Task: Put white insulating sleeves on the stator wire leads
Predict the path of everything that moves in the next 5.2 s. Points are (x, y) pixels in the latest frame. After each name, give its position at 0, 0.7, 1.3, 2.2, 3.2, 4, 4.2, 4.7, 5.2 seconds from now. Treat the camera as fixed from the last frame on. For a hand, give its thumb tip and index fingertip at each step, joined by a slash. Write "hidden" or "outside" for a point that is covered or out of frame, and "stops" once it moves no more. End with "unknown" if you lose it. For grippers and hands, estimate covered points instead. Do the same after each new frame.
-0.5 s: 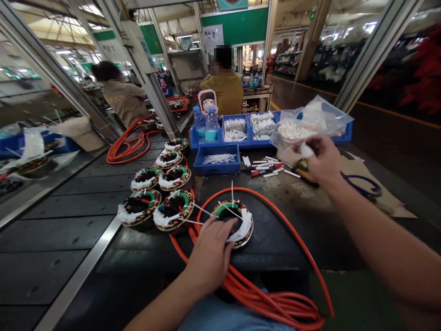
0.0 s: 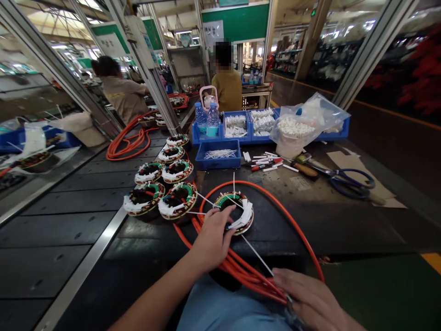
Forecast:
thin white plastic strip: (257, 255) (253, 255) (243, 238) (240, 228) hidden hidden hidden hidden hidden
thin white plastic strip: hidden hidden hidden hidden hidden hidden (237, 241) (250, 249) (262, 256)
left hand: (231, 229)/(236, 209) (232, 229)/(236, 208) (232, 231)/(245, 226) (233, 231)/(245, 225) (242, 238)/(234, 233) (240, 241)/(241, 229) (240, 240)/(243, 227) (239, 236)/(242, 228) (240, 236)/(243, 221)
right hand: (299, 314)/(286, 290) (287, 306)/(274, 282) (248, 251)/(250, 241) (242, 235)/(248, 234) (238, 220)/(238, 224) (299, 136)/(296, 132) (295, 146)/(296, 137) unknown

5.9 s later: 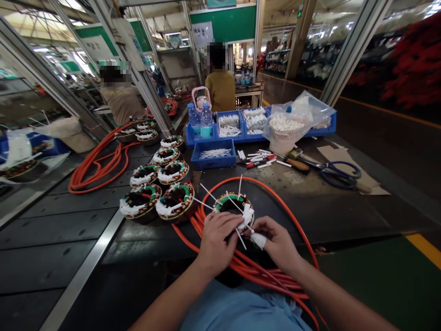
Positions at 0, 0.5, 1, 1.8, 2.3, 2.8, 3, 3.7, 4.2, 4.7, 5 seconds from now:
blue-handled scissors: (331, 171) (331, 171) (331, 171) (331, 171) (331, 171) (336, 170) (326, 211) (280, 212) (271, 209) (261, 204) (251, 202)
bunch of white tie offcuts: hidden hidden hidden hidden hidden hidden hidden hidden (221, 193) (205, 185) (210, 185)
left hand: (237, 231)/(246, 222) (238, 230)/(246, 222) (238, 231)/(246, 223) (238, 232)/(236, 232) (233, 236)/(233, 234) (232, 238)/(233, 226) (241, 222)/(240, 217) (240, 198)/(240, 180) (237, 197)/(240, 197) (212, 188)/(212, 181) (211, 181)/(213, 188)
right hand: (251, 238)/(253, 233) (246, 236)/(253, 228) (246, 230)/(250, 226) (241, 220)/(242, 224) (269, 185)/(263, 183) (340, 175)/(336, 161) (322, 202)/(309, 191) (287, 207)/(278, 204) (274, 210)/(270, 208) (266, 200)/(259, 198) (255, 196)/(252, 196)

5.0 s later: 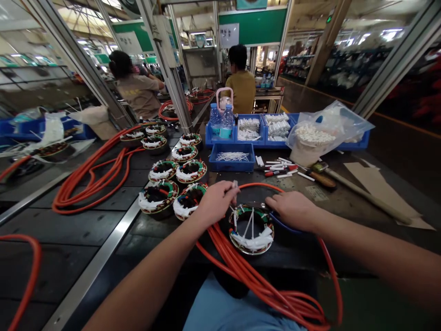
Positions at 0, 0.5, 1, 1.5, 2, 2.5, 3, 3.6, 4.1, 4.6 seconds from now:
blue-handled scissors: (275, 215) (270, 215) (290, 239) (288, 244) (284, 238) (332, 202) (330, 204) stops
red and green pen-shaped tool: hidden hidden hidden hidden hidden hidden (274, 173) (275, 209) (244, 201) (204, 195)
bunch of white tie offcuts: (234, 191) (229, 197) (250, 221) (240, 219) (228, 217) (224, 150) hidden hidden hidden hidden
left hand: (235, 187)/(236, 195) (233, 200)/(235, 208) (256, 229)/(257, 235) (250, 221)/(249, 230) (237, 214)/(237, 223) (226, 141)/(223, 140) (238, 232)/(251, 219) (256, 236)/(245, 213) (195, 269)/(207, 277) (151, 233)/(158, 230)
right hand: (277, 208)/(273, 207) (271, 210)/(264, 207) (304, 235)/(294, 234) (298, 241)/(292, 245) (297, 234)/(289, 235) (349, 204)/(333, 193) (291, 169)/(285, 169) (259, 215)/(258, 209) (225, 210)/(222, 208) (201, 197)/(197, 192)

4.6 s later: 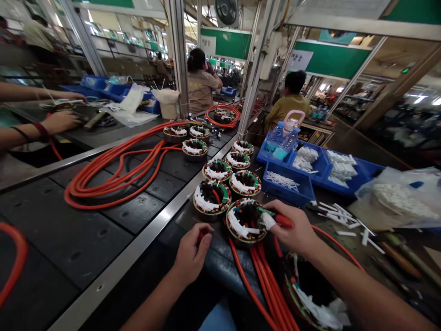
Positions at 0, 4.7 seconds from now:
red and green pen-shaped tool: (274, 219) outside
left hand: (210, 235)/(212, 233) outside/(335, 311)
right hand: (269, 220)/(264, 211) (429, 328)/(396, 300)

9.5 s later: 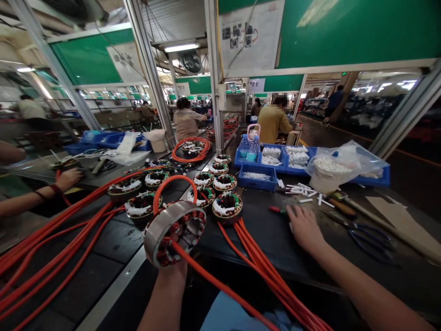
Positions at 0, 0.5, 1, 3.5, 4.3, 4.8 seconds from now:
wound stator with orange cable: hidden (150, 217) outside hidden hidden hidden
wound stator with orange cable: (225, 183) (225, 183) (225, 183) (130, 260) hidden outside
wound stator with orange cable: (219, 168) (219, 168) (219, 168) hidden hidden (204, 171)
red and green pen-shaped tool: (281, 211) (285, 221) (285, 221) hidden hidden hidden

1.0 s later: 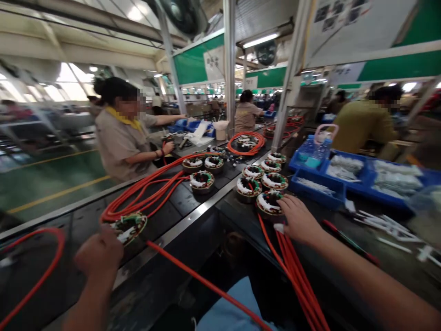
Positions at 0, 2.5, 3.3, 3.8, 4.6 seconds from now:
wound stator with orange cable: (127, 230) outside stops
wound stator with orange cable: (271, 203) (3, 260) stops
wound stator with orange cable: (248, 188) (54, 270) outside outside outside
wound stator with orange cable: (274, 181) (196, 207) (34, 262) (85, 228) (85, 228)
wound stator with orange cable: (253, 173) (253, 173) (253, 173) (253, 173) (212, 214)
wound stator with orange cable: (271, 166) hidden hidden (256, 162) (232, 190)
left hand: (104, 234)/(106, 247) (97, 303)/(96, 282) outside unknown
right hand: (281, 225)/(277, 208) (196, 225)/(189, 216) (31, 289)/(26, 273) (254, 170)/(253, 162) (239, 199)/(239, 195)

